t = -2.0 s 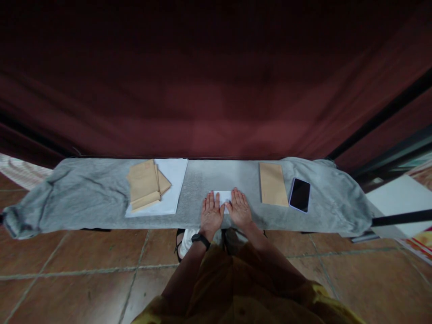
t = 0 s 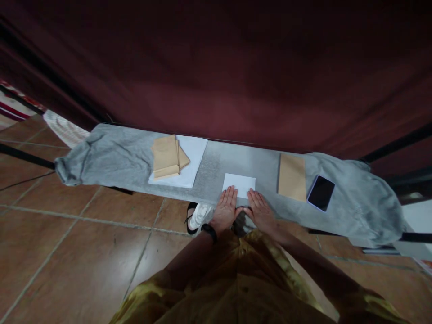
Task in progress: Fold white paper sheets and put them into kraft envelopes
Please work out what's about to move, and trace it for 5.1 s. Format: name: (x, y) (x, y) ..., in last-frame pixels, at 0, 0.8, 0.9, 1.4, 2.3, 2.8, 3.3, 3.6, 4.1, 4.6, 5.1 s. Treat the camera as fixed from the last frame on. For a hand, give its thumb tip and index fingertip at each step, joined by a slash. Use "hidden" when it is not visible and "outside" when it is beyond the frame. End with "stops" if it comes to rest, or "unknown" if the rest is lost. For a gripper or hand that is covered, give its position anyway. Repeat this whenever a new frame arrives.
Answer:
folded white paper sheet: (238, 187) (238, 187) (238, 187) (238, 187) (238, 187) (238, 187) (238, 187) (238, 187) (238, 187) (240, 187) (253, 174)
left hand: (241, 208)/(237, 191) (240, 208)/(237, 191) (240, 208)/(237, 191) (240, 197)/(237, 184) (235, 189)/(235, 177) (238, 190)/(236, 177) (239, 190)/(236, 178) (236, 189)/(231, 177) (227, 190)/(224, 180) unknown
right hand: (245, 210)/(248, 194) (240, 201)/(239, 188) (241, 203)/(242, 189) (247, 204)/(250, 190) (238, 188)/(239, 178) (242, 190)/(246, 178) (247, 191)/(253, 180) (249, 192)/(255, 181) (254, 193)/(258, 182) (239, 201)/(242, 189) (256, 182)/(247, 179)

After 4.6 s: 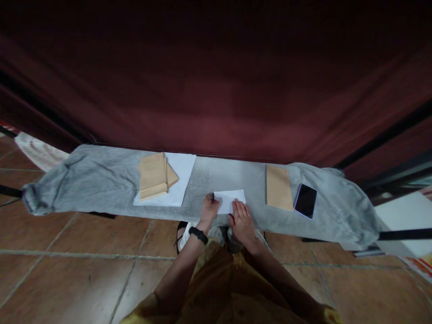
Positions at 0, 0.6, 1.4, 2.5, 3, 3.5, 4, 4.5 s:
folded white paper sheet: (229, 202) (241, 188) (229, 202) stops
right hand: (230, 217)/(232, 203) (245, 195)/(236, 193) (244, 209)/(242, 203) (240, 210)/(238, 203) (231, 218)/(234, 203) (237, 221)/(241, 205) (239, 221)/(239, 206) (234, 211)/(236, 199)

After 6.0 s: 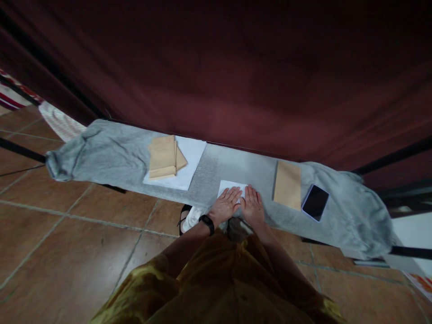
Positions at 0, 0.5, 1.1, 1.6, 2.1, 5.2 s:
left hand: (239, 206)/(242, 194) (242, 210)/(245, 197) (250, 198)/(251, 186) (237, 199)/(237, 184) (242, 218)/(245, 204) unknown
right hand: (243, 200)/(245, 188) (245, 215)/(243, 202) (247, 217)/(244, 205) (250, 217)/(244, 205) (249, 211)/(244, 201) (229, 192)/(229, 182)

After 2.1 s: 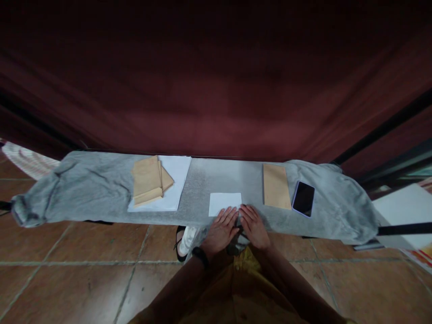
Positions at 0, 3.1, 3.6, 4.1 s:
right hand: (242, 221)/(237, 211) (220, 204)/(219, 194) stops

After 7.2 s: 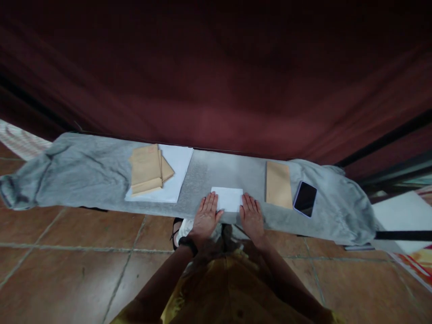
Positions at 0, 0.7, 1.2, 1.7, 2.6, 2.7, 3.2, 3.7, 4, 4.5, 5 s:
left hand: (221, 211)/(217, 196) (227, 211)/(230, 196) (239, 212)/(239, 197) (238, 205)/(235, 190) (225, 204)/(219, 190) (225, 204)/(219, 190) (226, 204)/(219, 190) (242, 211)/(239, 196) (242, 210)/(240, 196) (228, 203)/(221, 189) (222, 202)/(216, 188)
right hand: (243, 209)/(242, 197) (230, 208)/(231, 195) (238, 222)/(235, 210) (241, 223)/(239, 209) (233, 209)/(232, 196) (235, 206)/(234, 194) (240, 199)/(239, 188) (243, 196)/(242, 187) (244, 196)/(242, 186) (244, 195)/(242, 187) (232, 204)/(231, 193)

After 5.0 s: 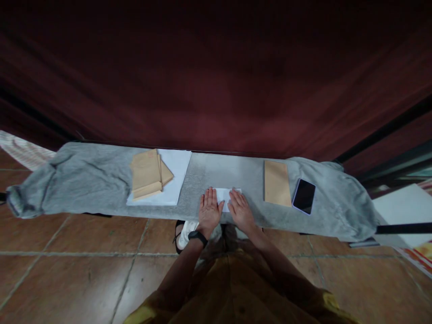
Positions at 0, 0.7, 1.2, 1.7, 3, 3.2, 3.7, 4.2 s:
left hand: (221, 202)/(215, 190) (213, 203)/(209, 192) (229, 209)/(228, 196) (241, 222)/(236, 203) (218, 210)/(214, 196) (236, 211)/(235, 198) (238, 203)/(235, 191) (219, 203)/(213, 189)
right hand: (231, 205)/(230, 194) (237, 214)/(241, 200) (238, 214)/(241, 200) (241, 215)/(241, 201) (233, 219)/(237, 203) stops

